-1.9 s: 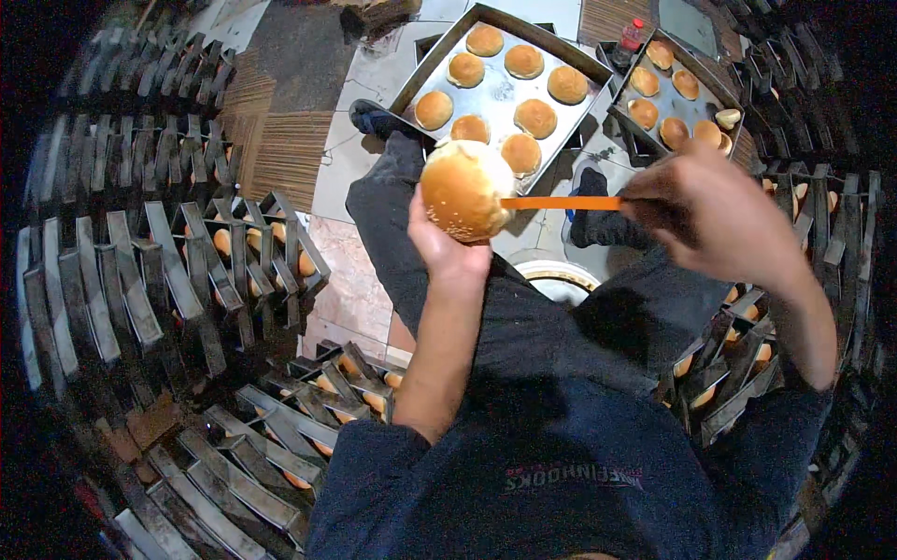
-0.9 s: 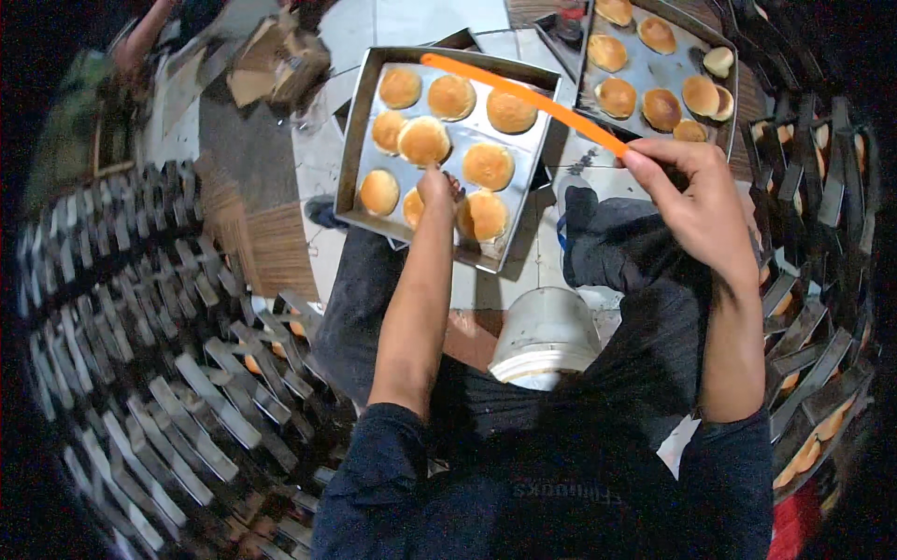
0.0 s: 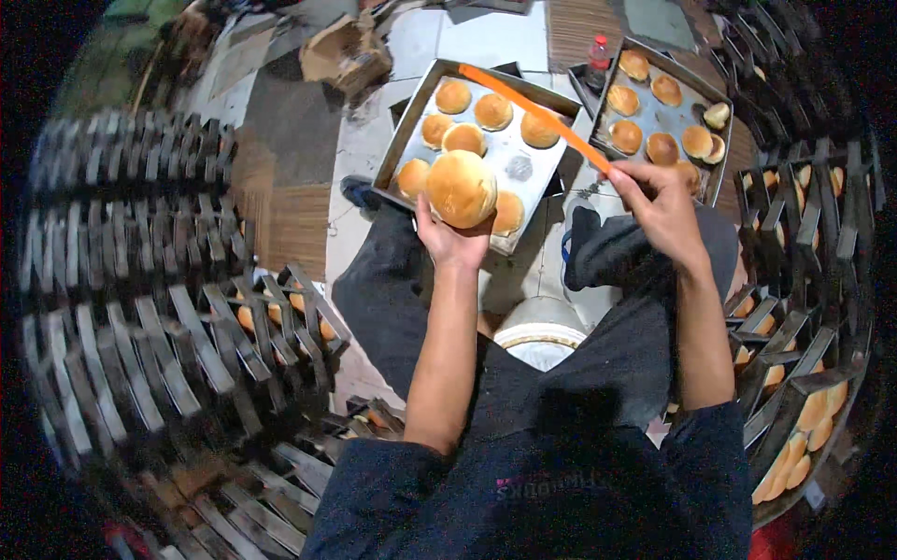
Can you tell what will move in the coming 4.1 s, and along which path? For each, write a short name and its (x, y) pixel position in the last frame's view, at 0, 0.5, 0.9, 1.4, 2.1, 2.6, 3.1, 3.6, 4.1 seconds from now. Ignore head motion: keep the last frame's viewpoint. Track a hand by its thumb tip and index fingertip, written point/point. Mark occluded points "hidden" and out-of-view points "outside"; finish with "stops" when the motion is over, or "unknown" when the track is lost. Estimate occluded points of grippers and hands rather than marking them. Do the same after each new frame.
orange hacksaw blade: (541, 112) (529, 290) (544, 329) (576, 358) (513, 338) (478, 329) (476, 305) (530, 210) (597, 72)
golden burger bun: (461, 189) (433, 336) (430, 379) (493, 384) (448, 320) (427, 303) (397, 283) (423, 208) (507, 167)
left hand: (418, 190)/(453, 164) (397, 291)/(432, 278) (403, 326)/(435, 325) (458, 329)/(488, 333) (394, 292)/(427, 271) (381, 290)/(406, 263) (367, 278)/(382, 251) (399, 210)/(411, 188) (507, 123)/(507, 136)
right hand: (613, 175)/(610, 175) (639, 306)/(635, 293) (696, 353)/(672, 334) (690, 338)/(673, 332) (625, 336)/(618, 328) (574, 340)/(563, 327) (582, 320)/(558, 298) (599, 221)/(602, 217) (652, 129)/(645, 134)

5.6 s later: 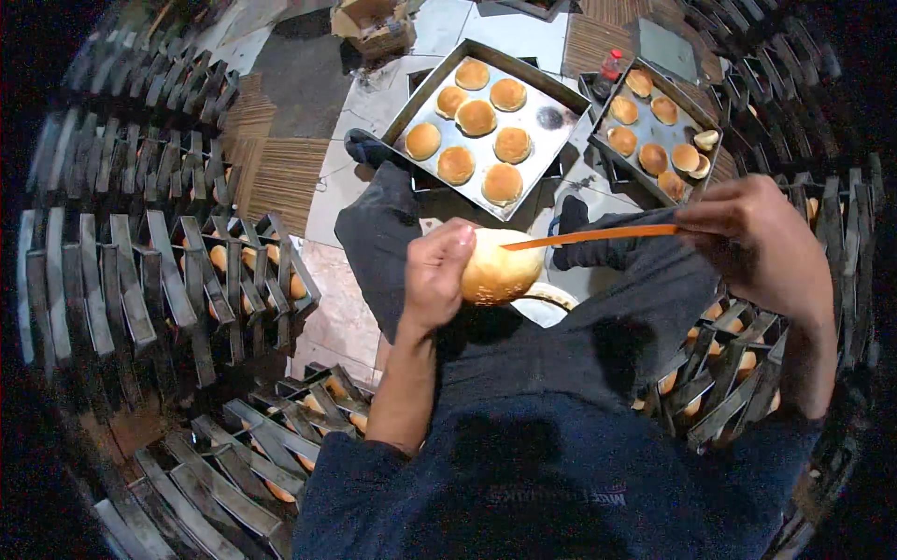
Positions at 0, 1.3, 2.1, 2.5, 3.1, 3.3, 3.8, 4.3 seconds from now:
orange hacksaw blade: (596, 234) (548, 223) (534, 185) (599, 93) (618, 85) (614, 78) (557, 201) (574, 241)
golden burger bun: (499, 266) (467, 221) (438, 167) (519, 130) (542, 120) stops
golden burger bun: (507, 94) (507, 94) (507, 94) (507, 94) (512, 102) (511, 113) (471, 215) (484, 259)
left hand: (465, 227)/(478, 243) (413, 205)/(442, 186) (411, 171)/(424, 151) (483, 115)/(498, 112) (499, 91)/(499, 100) (489, 100)/(503, 99) (427, 184)/(455, 186) (441, 225)/(463, 230)
right hand: (702, 244)/(688, 223) (633, 218)/(624, 208) (616, 216)/(602, 199) (649, 140)/(647, 143) (661, 129)/(657, 135) (656, 127)/(651, 130) (647, 226)/(642, 220) (702, 267)/(691, 244)

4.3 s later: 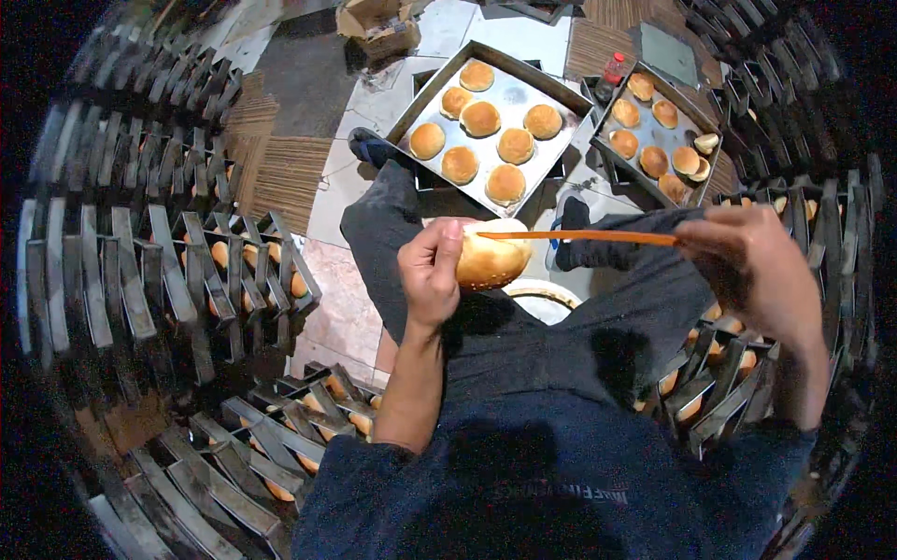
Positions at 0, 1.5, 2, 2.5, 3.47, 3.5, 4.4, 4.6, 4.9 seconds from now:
orange hacksaw blade: (582, 235) (556, 219) (534, 201) (585, 97) (603, 81) (599, 82) (603, 251) (636, 257) (643, 244)
golden burger bun: (492, 253) (474, 217) (438, 194) (493, 119) (517, 93) stops
golden burger bun: (476, 77) (476, 77) (476, 77) (476, 77) (495, 127) (493, 135) (487, 275) (505, 284) (511, 276)
left hand: (450, 219)/(471, 225) (431, 201)/(457, 184) (410, 191)/(425, 171) (464, 103)/(479, 101) (470, 111)/(484, 104) (470, 123)/(487, 114) (458, 241)/(481, 246) (482, 243)/(506, 253) (478, 226)/(512, 238)
right hand: (706, 261)/(696, 238) (646, 236)/(648, 230) (631, 232)/(613, 210) (636, 141)/(633, 145) (644, 130)/(641, 131) (643, 133)/(640, 134) (736, 269)/(723, 260) (757, 245)/(755, 227) (707, 239)/(700, 221)

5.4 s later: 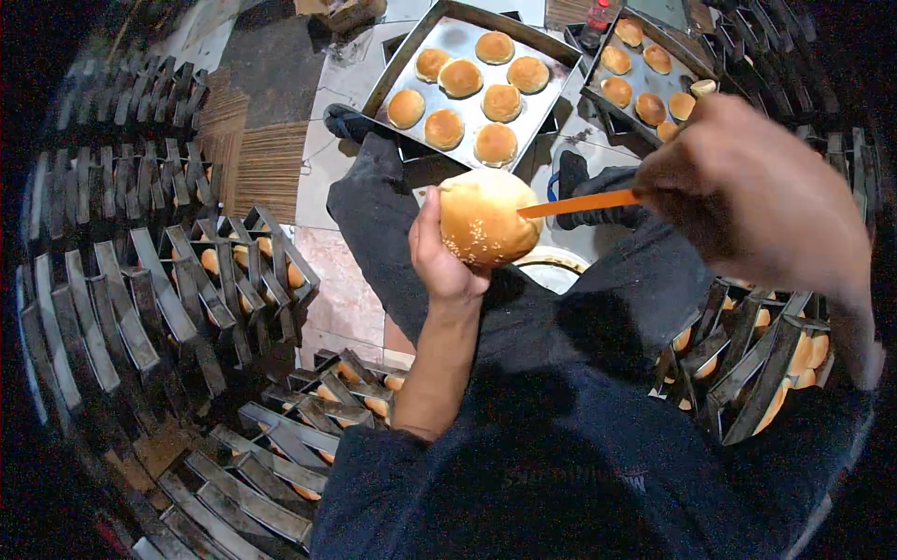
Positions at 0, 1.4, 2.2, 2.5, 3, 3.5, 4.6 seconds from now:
orange hacksaw blade: (582, 203) (543, 136) (562, 60) (515, 33) (365, 116) (370, 111) (361, 85)
golden burger bun: (460, 78) (460, 78) (460, 78) (460, 78) (460, 78) (474, 83) (796, 480)
golden burger bun: (502, 102) (502, 102) (502, 102) (502, 102) (502, 102) (517, 109) (758, 492)
golden burger bun: (528, 74) (528, 74) (528, 74) (528, 74) (528, 74) (541, 79) (764, 509)
golden burger bun: (495, 48) (495, 48) (495, 48) (495, 48) (495, 48) (508, 51) (791, 497)
golden burger bun: (488, 218) (469, 165) (448, 54) (462, 44) (462, 44) (477, 45) (824, 455)
square metal baking tray: (471, 88) (471, 88) (471, 88) (471, 88) (471, 88) (481, 90) (783, 460)
left hand: (415, 193)/(452, 175) (427, 128)/(459, 121) (407, 58)/(426, 54) (482, 45)/(497, 50) (392, 110)/(401, 119) (387, 108)/(396, 107) (372, 72)/(380, 73)
right hand: (673, 192)/(677, 193) (632, 137)/(614, 123) (615, 92)/(612, 94) (550, 79)/(541, 83) (477, 108)/(471, 111) (513, 164)/(509, 167) (703, 500)/(707, 497)

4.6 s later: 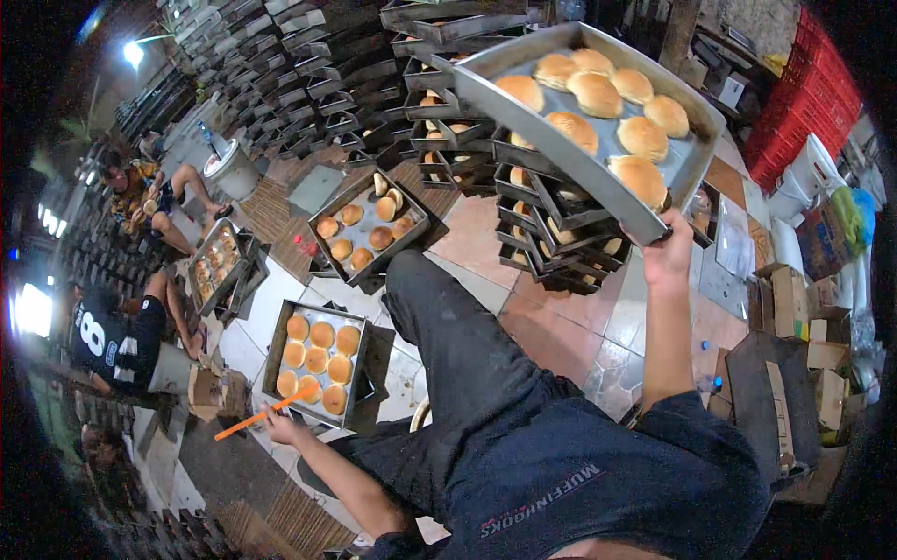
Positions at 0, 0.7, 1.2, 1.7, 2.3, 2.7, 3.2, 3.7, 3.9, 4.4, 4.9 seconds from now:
orange hacksaw blade: (266, 414) (321, 347) (297, 293) (289, 306) (295, 311) (281, 305) (269, 306) (298, 327) (309, 334) (306, 303) (329, 363)
square metal baking tray: (589, 123) (546, 130) stops
burger bun with a dark spot: (287, 384) (287, 384) (338, 425) (345, 406) (341, 360) (345, 364) (295, 376) (317, 386) (320, 395) (320, 397) (304, 424)
left hand: (262, 403)/(267, 401) (324, 335)/(329, 331) (335, 410)/(343, 418) (331, 412)/(336, 413) (342, 384)/(340, 383) (351, 377)/(348, 374) (277, 395)/(283, 374) (298, 421)/(306, 396) (299, 422)/(301, 393) (296, 421)/(297, 396) (279, 440)/(287, 421)
right hand: (658, 209)/(654, 204) (387, 308)/(381, 291) (333, 301)/(338, 313) (319, 318)/(324, 329) (332, 321)/(337, 330) (315, 317)/(318, 327) (294, 327)/(301, 332) (319, 359)/(320, 359) (321, 364)/(325, 361) (344, 332)/(343, 347) (358, 316)/(351, 319)

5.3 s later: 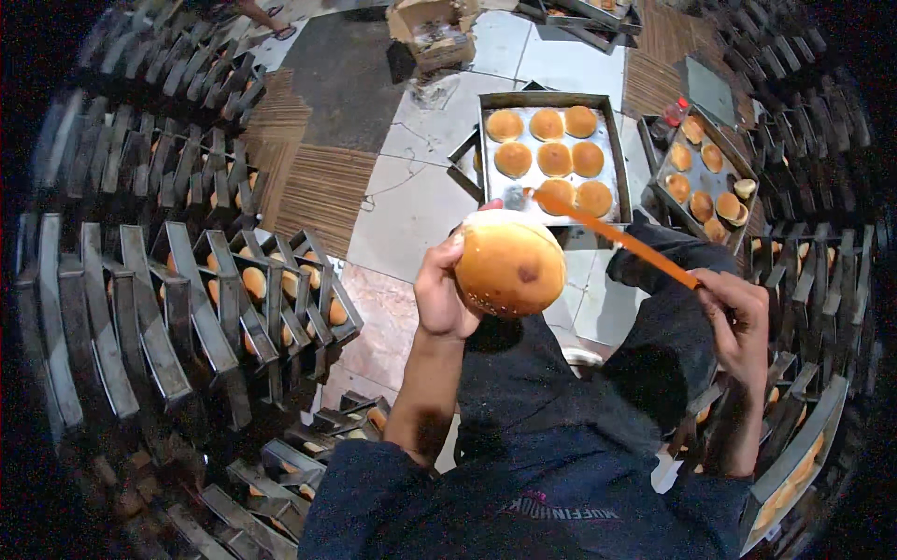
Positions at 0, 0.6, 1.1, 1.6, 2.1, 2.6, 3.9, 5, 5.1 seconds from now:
orange hacksaw blade: (617, 238) (630, 292) (675, 308) (650, 320) (687, 356) (693, 335) (631, 295) (653, 120) (653, 113)
burger bun with a dark spot: (509, 263) (517, 304) (564, 312) (559, 338) (589, 363) (587, 346) (521, 253) (651, 131) (651, 131)
left hand: (448, 228)/(499, 211) (458, 266)/(504, 252) (523, 279)/(554, 268) (530, 321)/(558, 302) (588, 346)/(599, 342) (555, 308)/(584, 308) (480, 239)/(502, 215) (529, 179)/(521, 190) (527, 180)/(520, 192)
right hand: (703, 296)/(694, 277) (709, 326)/(702, 311) (747, 346)/(743, 333) (740, 354)/(732, 335) (771, 344)/(767, 338) (762, 327)/(752, 317) (704, 315)/(688, 297) (690, 170)/(683, 168) (691, 165)/(683, 164)

